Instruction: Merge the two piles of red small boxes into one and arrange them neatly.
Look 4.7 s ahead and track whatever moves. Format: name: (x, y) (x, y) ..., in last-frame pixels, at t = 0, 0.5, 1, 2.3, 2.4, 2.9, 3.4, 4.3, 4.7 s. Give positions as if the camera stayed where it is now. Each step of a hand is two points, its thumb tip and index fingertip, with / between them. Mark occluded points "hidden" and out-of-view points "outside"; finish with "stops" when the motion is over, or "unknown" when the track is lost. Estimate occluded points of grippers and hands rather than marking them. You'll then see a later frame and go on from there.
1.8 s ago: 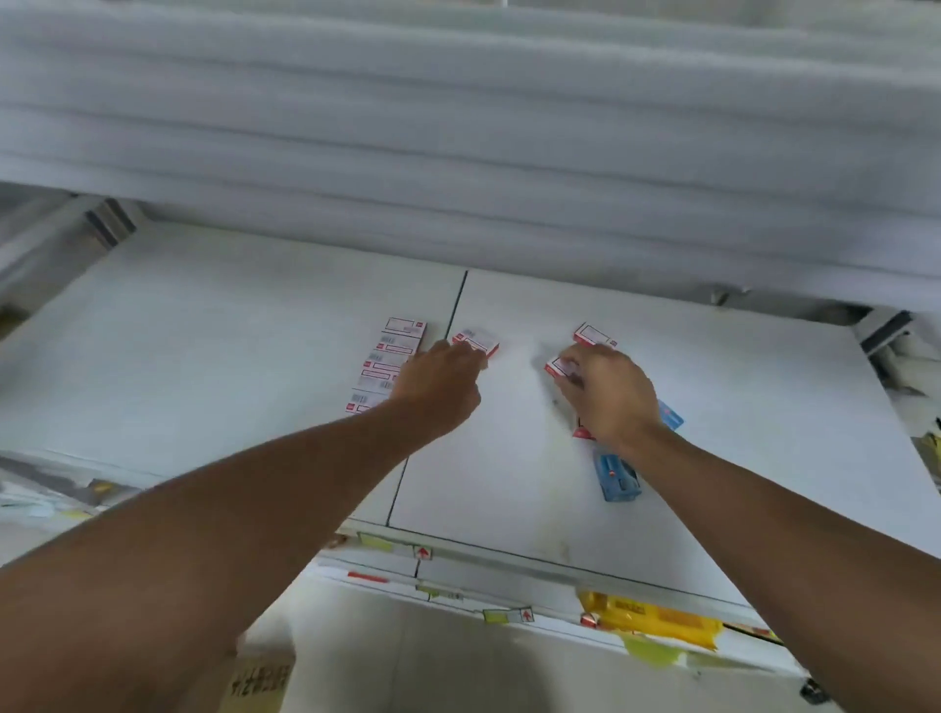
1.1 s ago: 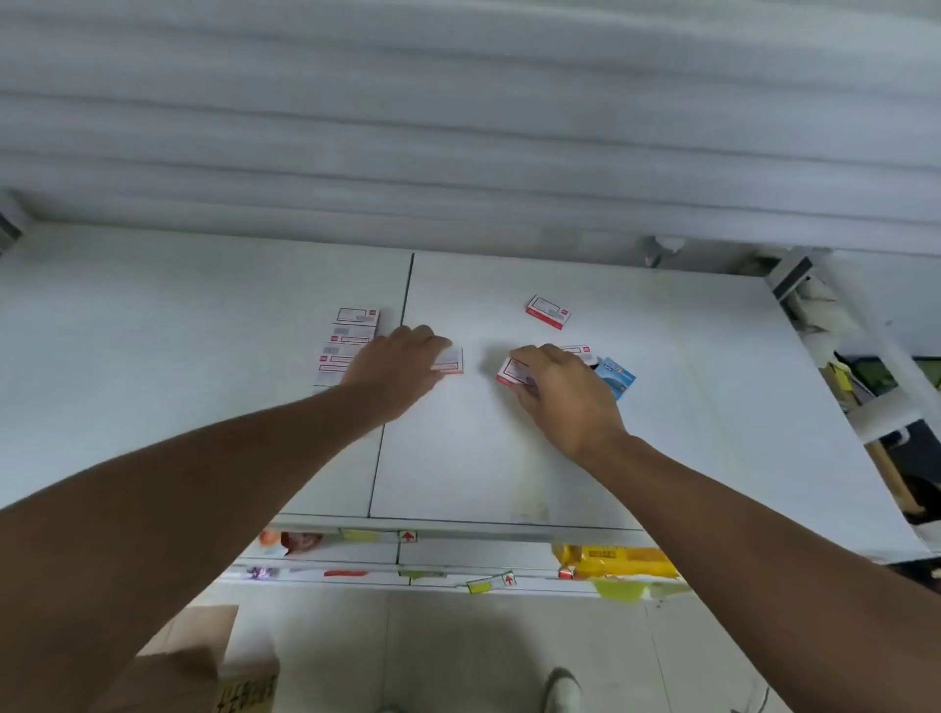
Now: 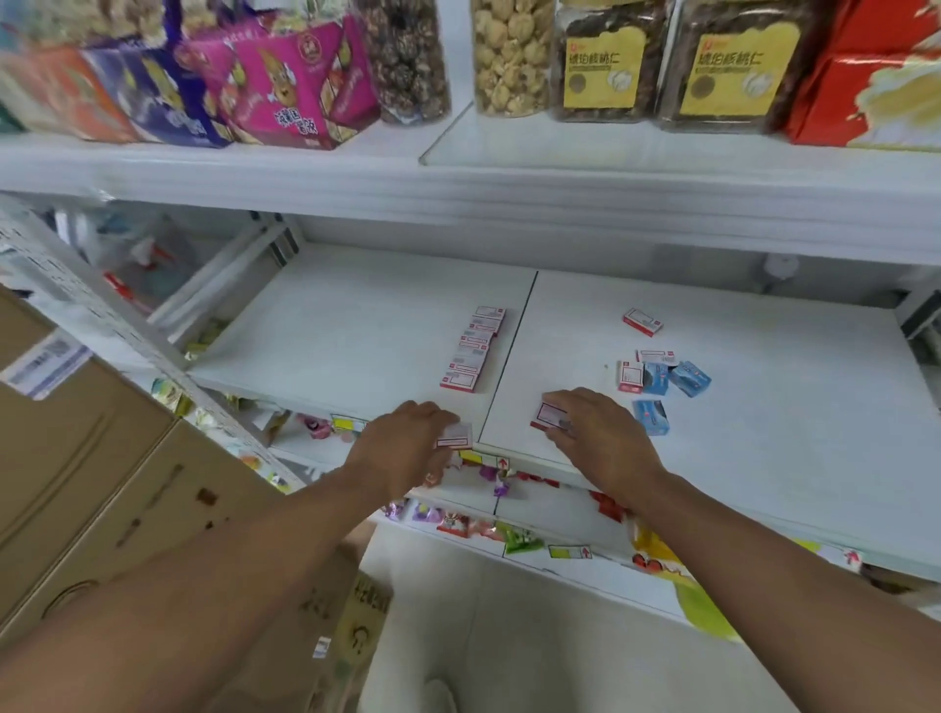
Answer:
small red and white box: (451, 437) (445, 410) (447, 412) (442, 411) (442, 411) (439, 407) (441, 405) (459, 385) (466, 373)
small red and white box: (550, 418) (533, 418) (509, 408) (440, 388) (440, 388) (443, 388) (446, 386) (461, 368) (467, 357)
row of small red and white boxes: (473, 348) (473, 348) (473, 348) (473, 348) (473, 348) (473, 345) (475, 343) (484, 326) (489, 316)
left hand: (447, 444)/(455, 411) (442, 414)/(452, 391) (441, 426)/(451, 390) (417, 416)/(417, 389) (423, 409)/(421, 388) (418, 385)/(438, 386) (420, 375)/(438, 376) (435, 346)/(460, 348) (440, 334)/(467, 339)
right hand: (551, 428)/(549, 394) (532, 428)/(532, 400) (507, 417)/(508, 395) (455, 392)/(461, 380) (456, 398)/(465, 385) (446, 407)/(450, 390) (455, 388)/(462, 376) (468, 361)/(468, 356) (478, 351)/(474, 346)

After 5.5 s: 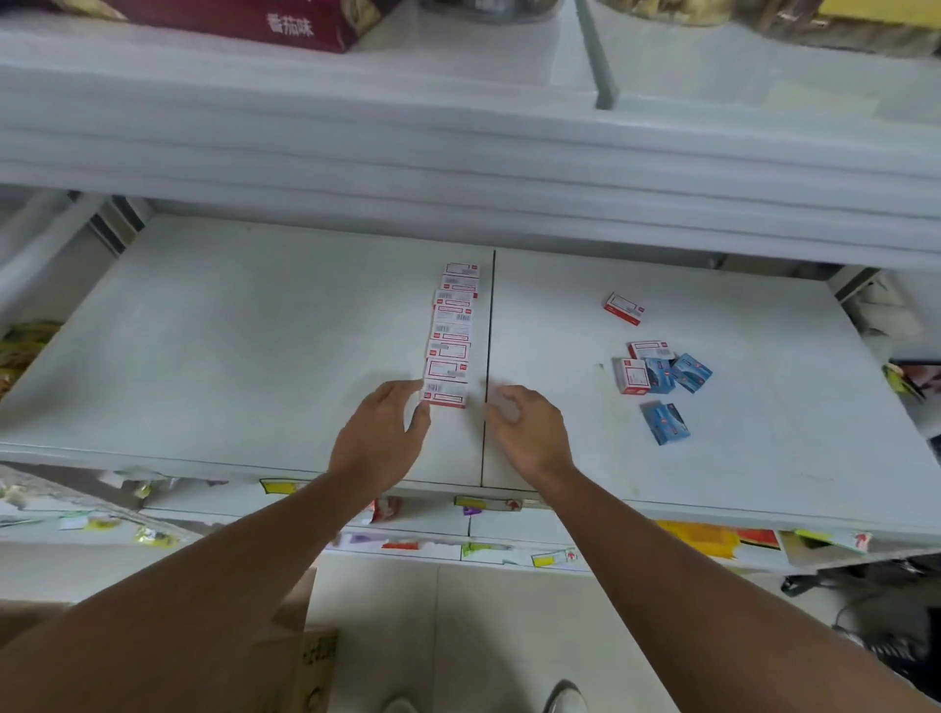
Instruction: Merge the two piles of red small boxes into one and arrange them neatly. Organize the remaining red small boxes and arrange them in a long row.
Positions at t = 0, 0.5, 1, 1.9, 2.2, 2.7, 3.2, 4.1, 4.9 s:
small red and white box: (648, 348) (648, 348) (648, 348) (648, 348) (648, 348) (648, 348) (648, 348) (646, 349) (672, 347)
left hand: (428, 404)/(420, 380) (536, 444)/(528, 409) (707, 512)/(680, 465) (607, 474)/(596, 434) (614, 445)/(603, 408) (652, 412)/(635, 383) (633, 379)/(623, 356) (608, 363)/(605, 347) (618, 320)/(626, 292)
right hand: (485, 401)/(492, 389) (595, 455)/(596, 423) (775, 524)/(755, 475) (730, 510)/(723, 463) (745, 484)/(738, 437) (746, 419)/(726, 385) (707, 363)/(697, 332) (667, 360)/(645, 339) (686, 352)/(679, 338)

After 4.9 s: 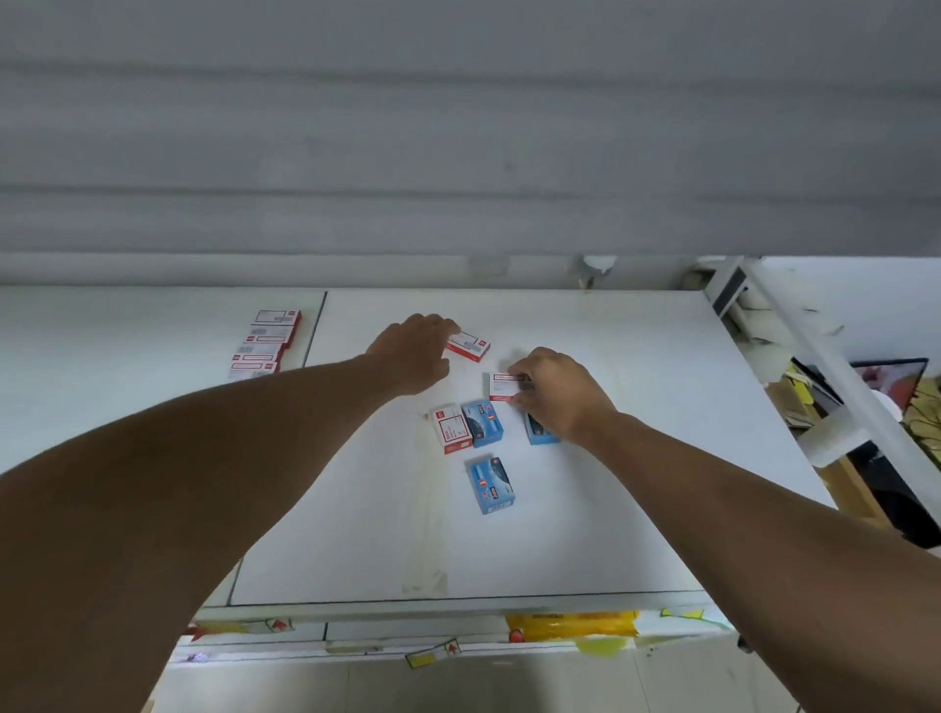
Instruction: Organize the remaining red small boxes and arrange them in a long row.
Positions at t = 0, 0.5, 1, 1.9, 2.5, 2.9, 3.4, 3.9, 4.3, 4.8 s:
small red and white box: (466, 345) (460, 356) (416, 397) (330, 606) (186, 634) (85, 642) (50, 642) (79, 614) (142, 592) (97, 598)
small red and white box: (507, 385) (506, 388) (485, 399) (478, 531) (332, 543) (223, 547) (178, 526) (153, 533) stops
left hand: (441, 360)/(452, 326) (447, 358)/(457, 336) (404, 406)/(409, 374) (312, 629)/(314, 557) (172, 651)/(198, 582) (80, 647)/(121, 577) (53, 650)/(85, 591) (94, 615)/(123, 555) (156, 600)/(178, 544) (55, 609)/(54, 560)
right hand: (517, 391)/(513, 374) (515, 392)/(511, 374) (497, 413)/(491, 392) (485, 560)/(473, 508) (333, 563)/(334, 521) (219, 568)/(233, 528) (175, 546)/(182, 511) (164, 532)/(189, 510) (215, 587)/(230, 559) (134, 612)/(154, 569)

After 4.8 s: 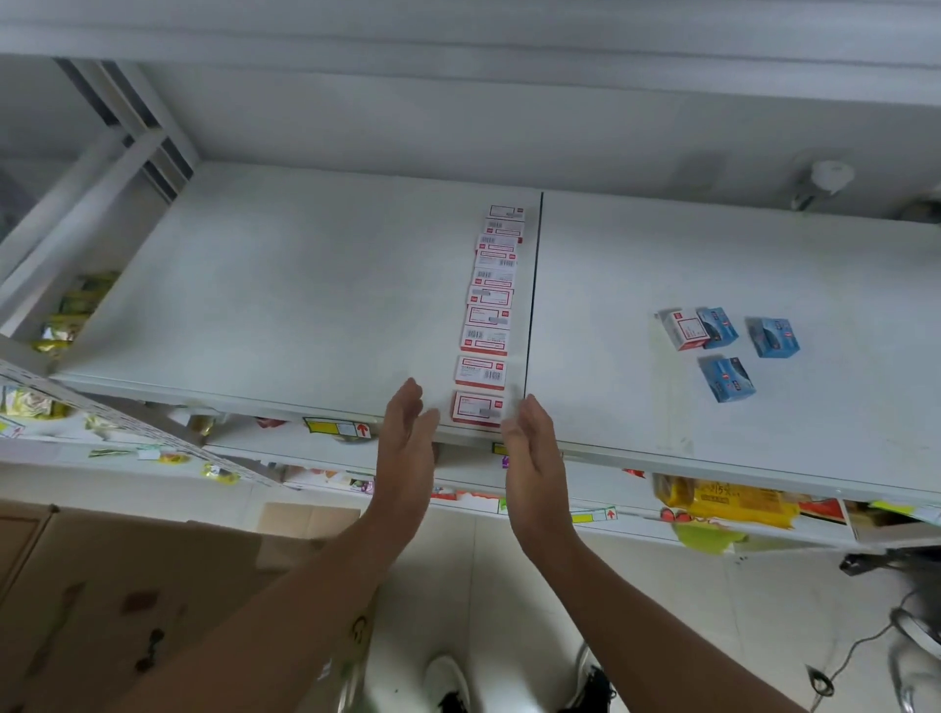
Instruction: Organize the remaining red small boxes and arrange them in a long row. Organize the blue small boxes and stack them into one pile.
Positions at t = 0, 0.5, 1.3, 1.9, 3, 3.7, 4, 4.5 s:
small red and white box: (478, 407) (477, 395) (479, 379) (482, 366) stops
small red and white box: (481, 370) (481, 370) (483, 358) (486, 344) stops
left hand: (434, 412)/(419, 380) (429, 366)/(434, 355) (449, 344)/(471, 330) (455, 324)/(470, 317) (642, 414)/(633, 372) (840, 456)/(804, 408) (785, 430)/(754, 393) (762, 387)/(698, 371)
right hand: (509, 420)/(510, 394) (481, 390)/(497, 363) (488, 359)/(495, 334) (497, 347)/(499, 323) (753, 444)/(745, 405) (933, 479)/(900, 434) (913, 462)/(888, 423) (839, 431)/(823, 403)

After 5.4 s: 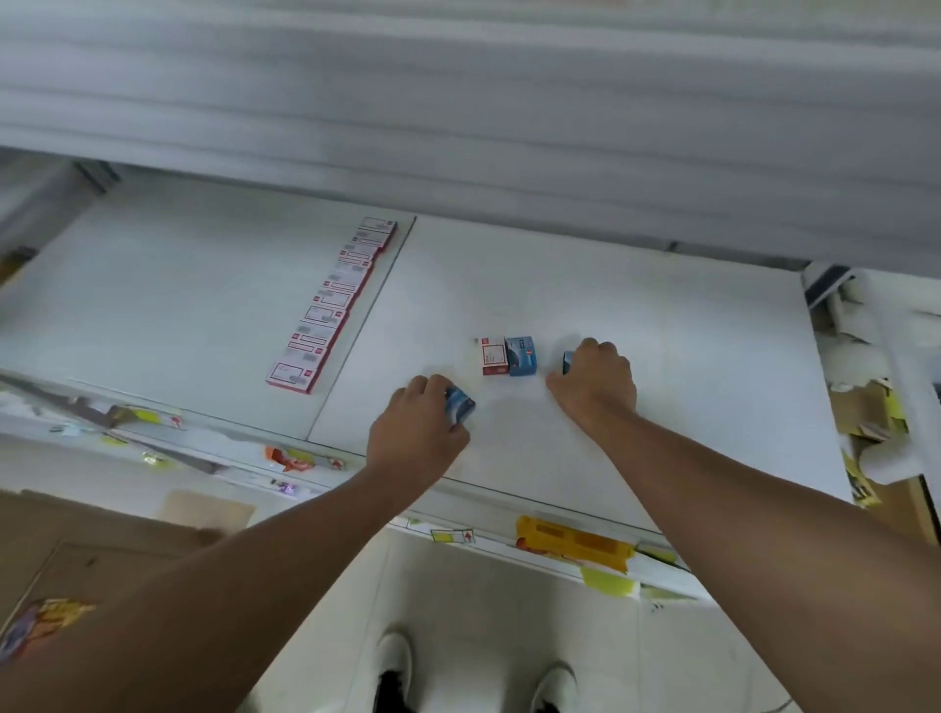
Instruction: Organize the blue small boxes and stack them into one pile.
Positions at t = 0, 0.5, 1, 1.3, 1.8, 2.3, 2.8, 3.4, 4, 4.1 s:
small blue box: (457, 403) (389, 393) (367, 395) (355, 432) (332, 406) (368, 362) (382, 345) stops
small blue box: (572, 362) (564, 419) (499, 427) (491, 440) (471, 436) (438, 438) (420, 341) (397, 323) stops
left hand: (462, 423)/(451, 391) (387, 415)/(384, 375) (359, 416)/(366, 373) (352, 454)/(360, 409) (326, 425)/(335, 387) (354, 371)/(381, 344) (321, 381)/(343, 345) (290, 389)/(301, 363) (327, 348)/(339, 330) (329, 337)/(341, 317)
right hand: (555, 375)/(580, 364) (563, 439)/(568, 403) (490, 446)/(499, 403) (489, 460)/(491, 412) (470, 462)/(470, 403) (427, 453)/(434, 416) (419, 358)/(416, 327) (396, 335)/(392, 307) (415, 333)/(428, 326) (408, 350)/(424, 341)

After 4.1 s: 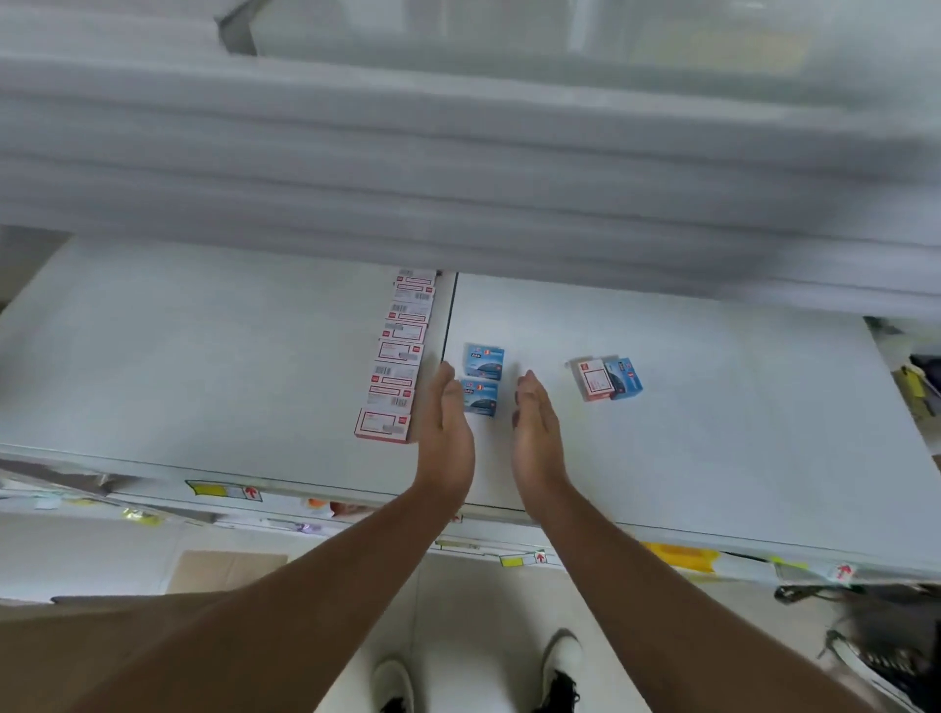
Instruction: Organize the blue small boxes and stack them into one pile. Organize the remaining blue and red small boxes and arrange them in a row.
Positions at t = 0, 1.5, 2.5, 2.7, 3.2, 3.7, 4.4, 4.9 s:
small red and white box: (594, 378) (594, 378) (594, 378) (594, 378) (594, 378) (594, 378) (563, 394) (503, 423)
small blue box: (622, 376) (622, 376) (622, 376) (622, 376) (622, 376) (622, 376) (619, 376) (609, 400)
left hand: (455, 385)/(456, 360) (444, 329)/(433, 331) (578, 495)/(563, 442) (628, 510)/(599, 452) (639, 488)/(603, 425) (602, 412)/(584, 352) (577, 414)/(560, 371) (519, 446)/(498, 396)
right hand: (526, 388)/(527, 373) (530, 345)/(508, 346) (698, 502)/(680, 465) (747, 514)/(724, 470) (738, 512)/(723, 463) (671, 482)/(668, 449) (613, 401)/(624, 384) (621, 419)/(618, 411)

